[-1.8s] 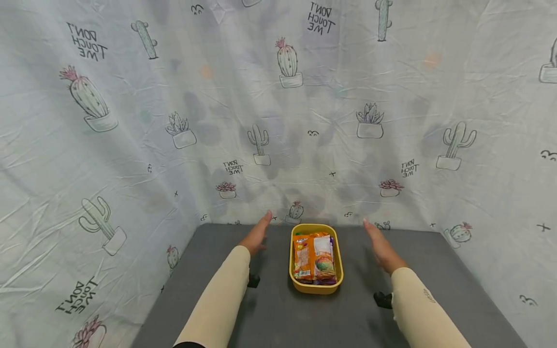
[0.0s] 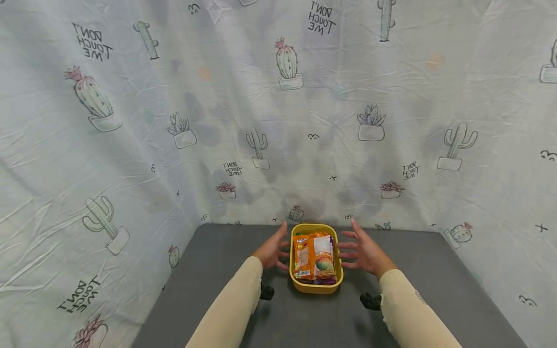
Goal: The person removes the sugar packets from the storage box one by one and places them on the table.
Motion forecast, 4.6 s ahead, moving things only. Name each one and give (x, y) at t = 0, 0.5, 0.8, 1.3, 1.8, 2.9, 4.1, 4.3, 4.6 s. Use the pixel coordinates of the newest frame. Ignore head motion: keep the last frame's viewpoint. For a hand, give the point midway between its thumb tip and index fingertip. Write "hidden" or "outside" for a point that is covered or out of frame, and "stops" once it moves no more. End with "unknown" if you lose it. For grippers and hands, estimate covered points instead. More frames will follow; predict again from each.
orange candy packet: (314, 257) (314, 257) (314, 257) (313, 256) (312, 257) (313, 249) (332, 238) (335, 237) (341, 236)
left hand: (285, 229) (292, 247) stops
right hand: (345, 228) (336, 230) (330, 234) (319, 245) (317, 249) (321, 240) (342, 230) (346, 229) (353, 229)

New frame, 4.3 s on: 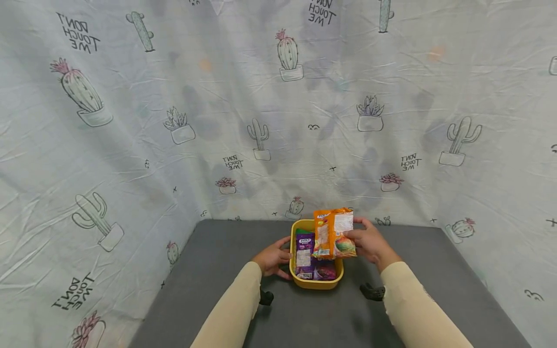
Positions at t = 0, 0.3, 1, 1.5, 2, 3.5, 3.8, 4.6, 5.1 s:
orange candy packet: (334, 234) (341, 233) (357, 235) (369, 240) (382, 242) (381, 257) (380, 257) (374, 253) (374, 253)
right hand: (345, 226) (353, 226) (370, 229) (384, 235) (397, 239) (401, 257) (401, 258) (407, 240) (401, 234)

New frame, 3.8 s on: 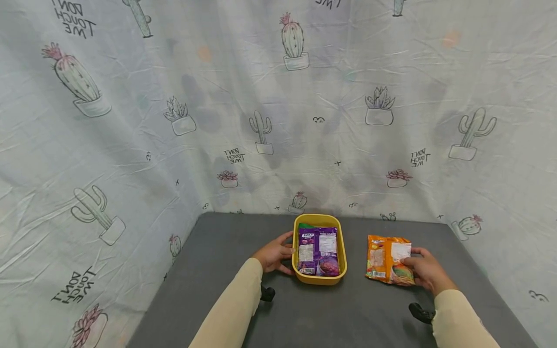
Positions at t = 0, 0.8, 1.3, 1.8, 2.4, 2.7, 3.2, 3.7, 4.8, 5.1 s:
right hand: (406, 255) (413, 237) (407, 231) (397, 228) (380, 224) (371, 222) (358, 222) (347, 224) (329, 229) (327, 228)

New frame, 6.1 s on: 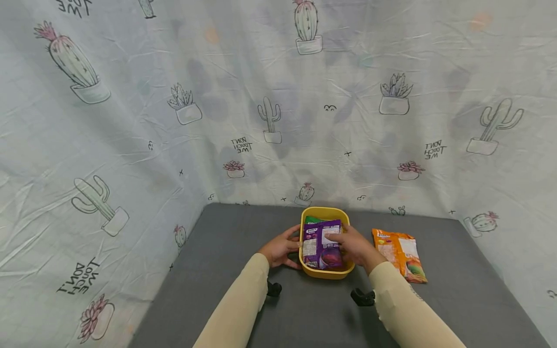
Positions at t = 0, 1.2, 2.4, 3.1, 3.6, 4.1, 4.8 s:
purple candy packet: (323, 245) (321, 240) (328, 231) (343, 225) (356, 223) (366, 225) (384, 229)
right hand: (331, 231) (327, 236) (338, 225) (354, 221) (368, 220) (380, 220) (399, 226)

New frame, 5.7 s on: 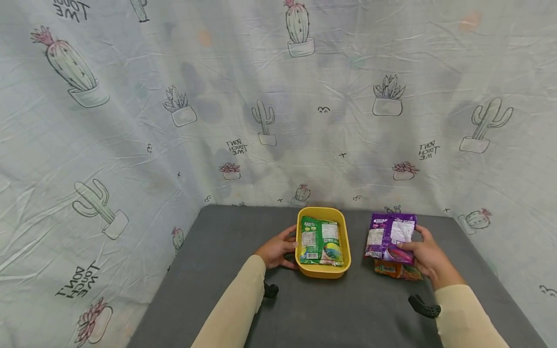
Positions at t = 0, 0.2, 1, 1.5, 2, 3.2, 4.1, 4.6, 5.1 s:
purple candy packet: (390, 238) (391, 240) (391, 248) (391, 249) (392, 252) (401, 253) stops
right hand: (407, 236) (407, 239) (408, 245) (409, 248) (414, 248) (422, 230) (399, 228) (387, 224) (377, 223)

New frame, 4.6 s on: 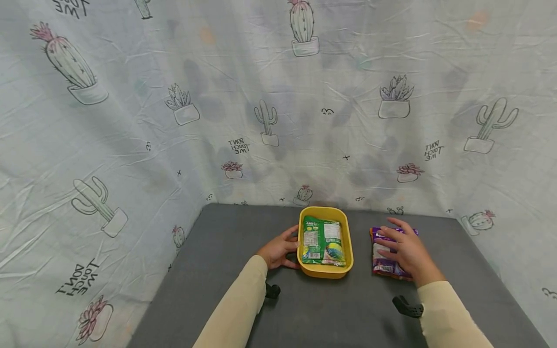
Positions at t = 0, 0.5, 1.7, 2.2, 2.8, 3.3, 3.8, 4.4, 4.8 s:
right hand: (386, 223) (376, 222) (354, 219) (346, 221) (338, 222) (333, 224) (330, 224) stops

